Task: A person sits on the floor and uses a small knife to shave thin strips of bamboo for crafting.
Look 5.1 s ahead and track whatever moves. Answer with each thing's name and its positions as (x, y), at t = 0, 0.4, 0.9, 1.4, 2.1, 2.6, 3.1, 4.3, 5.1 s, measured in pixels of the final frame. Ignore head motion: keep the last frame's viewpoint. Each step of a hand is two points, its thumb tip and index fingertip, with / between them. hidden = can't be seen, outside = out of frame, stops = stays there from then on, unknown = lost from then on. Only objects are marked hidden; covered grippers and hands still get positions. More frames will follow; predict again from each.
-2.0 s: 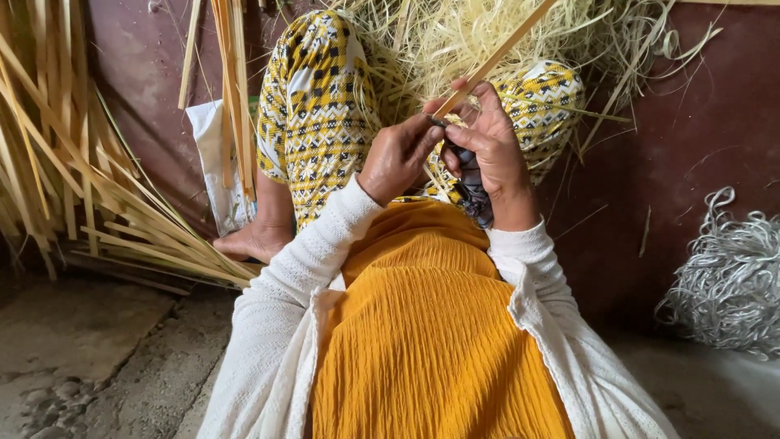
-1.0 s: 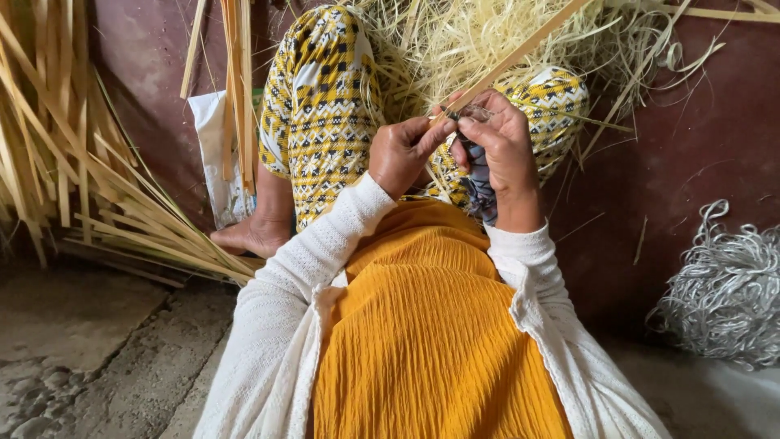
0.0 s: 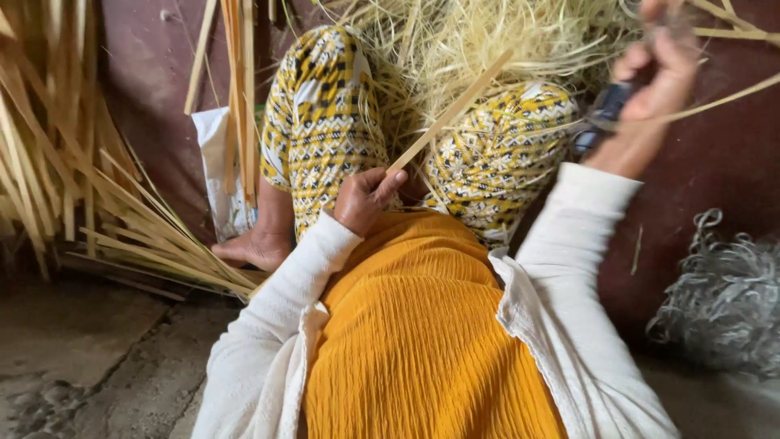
small knife with cloth-wrapped handle: (608, 107) (471, 169) (470, 171) (500, 146) (577, 130) (458, 173) (466, 173) (464, 174) (513, 130)
thin bamboo strip: (433, 129) (489, 66) (495, 69) (479, 93) (452, 95) (492, 68) (498, 70) (484, 68) (460, 110)
left hand: (402, 172)/(399, 189) (434, 127)/(439, 131) (446, 133)/(446, 143) (438, 148)/(434, 161) (403, 156)/(405, 146) (430, 138)/(438, 138) (439, 136)/(438, 150) (423, 135)/(428, 141) (411, 170)/(413, 169)
right hand: (642, 28)/outside (459, 129)/(458, 92) (453, 130)/(450, 107) (489, 103)/(487, 80) (599, 58)/(603, 29) (442, 140)/(442, 99) (448, 133)/(446, 114) (452, 135)/(451, 106) (509, 83)/(509, 69)

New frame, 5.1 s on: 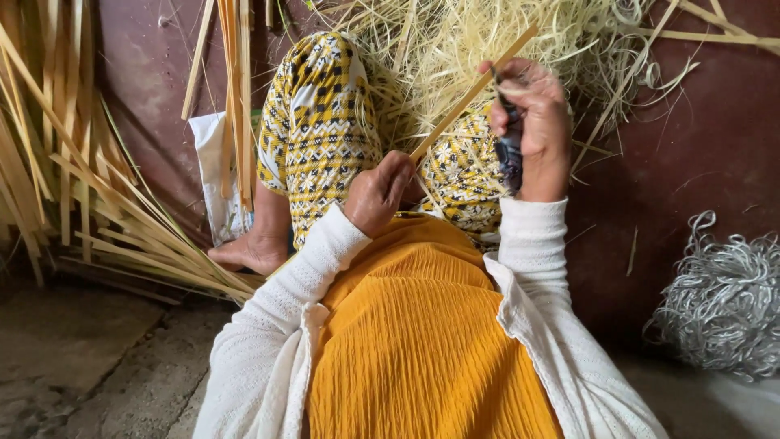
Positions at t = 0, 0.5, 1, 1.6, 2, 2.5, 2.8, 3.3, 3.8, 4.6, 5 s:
small knife with cloth-wrapped handle: (509, 132) (493, 164) (472, 155) (526, 129) (442, 170) (497, 116) (548, 109) (455, 163) (466, 142) (490, 81) (487, 84)
thin bamboo strip: (457, 112) (437, 118) (444, 112) (419, 115) (429, 99) (428, 118) (416, 130) (441, 97) (427, 114) (173, 149) hidden
left hand: (408, 172)/(410, 171) (399, 160)/(399, 157) (403, 161)/(407, 157) (387, 163)/(394, 167) (393, 151)/(400, 152) (396, 165)/(402, 166) (392, 157)/(405, 160) (406, 151)/(408, 153) (397, 161)/(400, 166) (214, 205)/(222, 199) (203, 187)/(178, 179)
right hand: (506, 85)/(505, 71) (489, 115)/(484, 89) (451, 117)/(453, 100) (519, 71)/(517, 57) (422, 134)/(409, 118) (485, 69)/(484, 58) (553, 51)/(553, 23) (433, 122)/(428, 113) (448, 100)/(440, 85) (482, 28)/(479, 11) (481, 28)/(480, 15)

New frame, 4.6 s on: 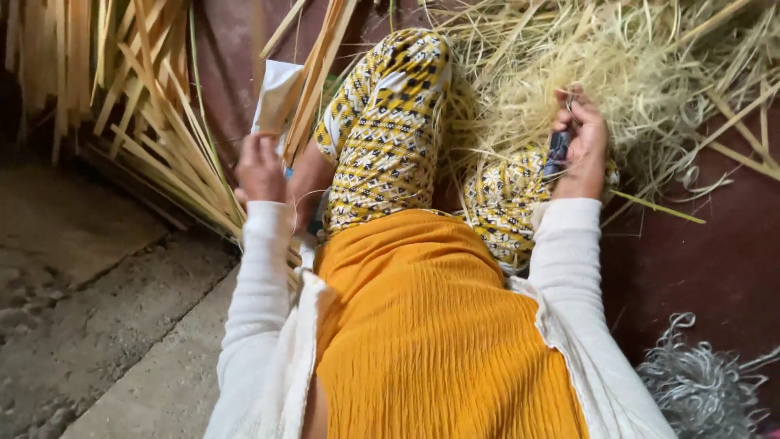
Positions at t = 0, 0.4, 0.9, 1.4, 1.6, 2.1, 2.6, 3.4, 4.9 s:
small knife with cloth-wrapped handle: (558, 146) (555, 148) (558, 141) (558, 141) (558, 140) (559, 140) (559, 140) (557, 140) (538, 191)
thin bamboo strip: hidden hidden hidden hidden hidden hidden hidden (332, 47) (621, 115)
left hand: (269, 142)/(278, 140) (253, 121)/(236, 103) (322, 35)/(324, 28) (297, 18)/(295, 4) (298, 17)/(295, 2) (328, 55)/(327, 52) (333, 55)/(331, 55) (308, 33)/(309, 27) (530, 158)/(528, 159)
right hand: (574, 100)/(577, 84) (573, 99)/(576, 88) (576, 96)/(578, 80) (575, 96)/(581, 79) (575, 96)/(579, 79) (579, 93)/(581, 78) (577, 94)/(579, 76) (574, 91)/(578, 74) (536, 159)/(545, 127)

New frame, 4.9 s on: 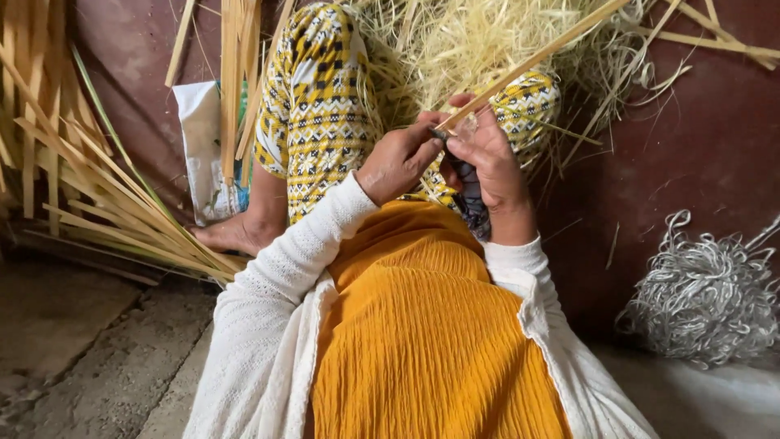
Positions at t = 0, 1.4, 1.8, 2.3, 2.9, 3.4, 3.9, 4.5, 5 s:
small knife with cloth-wrapped handle: (466, 174) (507, 160) (556, 139) (466, 175) (467, 175) (513, 152) (459, 175) (571, 118) (466, 178)
thin bamboo strip: (524, 67) (507, 106) (459, 140) (483, 68) (504, 73) (487, 103) (474, 94) (465, 119) (477, 71)
left hand: (445, 145)/(447, 142) (406, 185)/(397, 199) (364, 207)/(350, 222) (424, 133)/(431, 137) (442, 139)/(429, 148) (403, 180)/(400, 185) (391, 169)/(385, 175) (360, 206)/(354, 205) (418, 138)/(422, 146)
right hand: (451, 142)/(451, 104) (506, 118)/(511, 98) (582, 73)/(582, 52) (460, 139)/(459, 100) (457, 132)/(461, 120) (523, 99)/(529, 70) (446, 132)/(438, 118) (595, 50)/(601, 35) (458, 137)/(457, 98)

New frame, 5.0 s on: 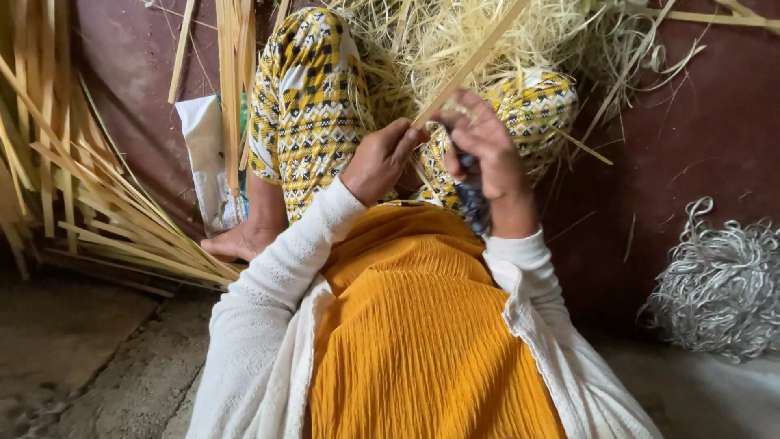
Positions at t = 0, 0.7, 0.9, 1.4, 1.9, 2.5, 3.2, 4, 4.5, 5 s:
small knife with cloth-wrapped handle: (468, 171) (456, 173) (456, 173) (463, 172) (505, 152) (571, 118) (457, 146) (514, 124) (525, 104) (563, 114)
thin bamboo strip: (473, 61) (486, 73) (492, 73) (499, 82) (491, 99) (439, 127) (486, 40) (485, 74) (454, 97) (403, 72)
left hand: (417, 133)/(423, 141) (431, 140)/(425, 157) (433, 141)/(422, 162) (437, 147)/(416, 172) (407, 183)/(392, 194) (341, 202)/(334, 203) (435, 99)/(437, 100) (412, 147)/(417, 149) (374, 175)/(380, 175) (334, 172)/(343, 172)
right hand: (457, 130)/(454, 90) (440, 137)/(446, 117) (441, 138)/(442, 120) (449, 130)/(447, 118) (504, 109)/(505, 88) (600, 53)/(599, 40) (450, 101)/(448, 83) (515, 76)/(524, 61) (532, 53)/(542, 44) (599, 44)/(587, 44)

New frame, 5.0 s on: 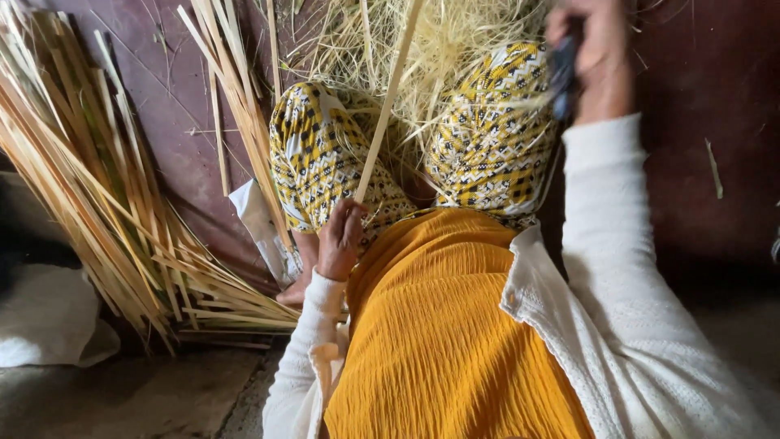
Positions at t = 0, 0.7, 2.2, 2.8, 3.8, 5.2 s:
small knife with cloth-wrapped handle: (563, 71) (452, 160) (512, 110) outside (458, 142) (476, 170)
thin bamboo strip: (388, 104) (445, 67) (360, 84) (376, 84) (441, 77) (172, 131)
clump of curly bamboo shavings: (436, 43) (436, 43) (436, 43) outside hidden hidden
left hand: (359, 210)/(367, 208) (398, 151)/(404, 144) (347, 198)/(351, 193) (351, 183)/(359, 176) (398, 156)/(394, 149) (187, 133)/(188, 118)
right hand: outside (420, 127)/(417, 114) (465, 75)/(445, 80) outside (433, 111)/(417, 94) (451, 126)/(429, 113)

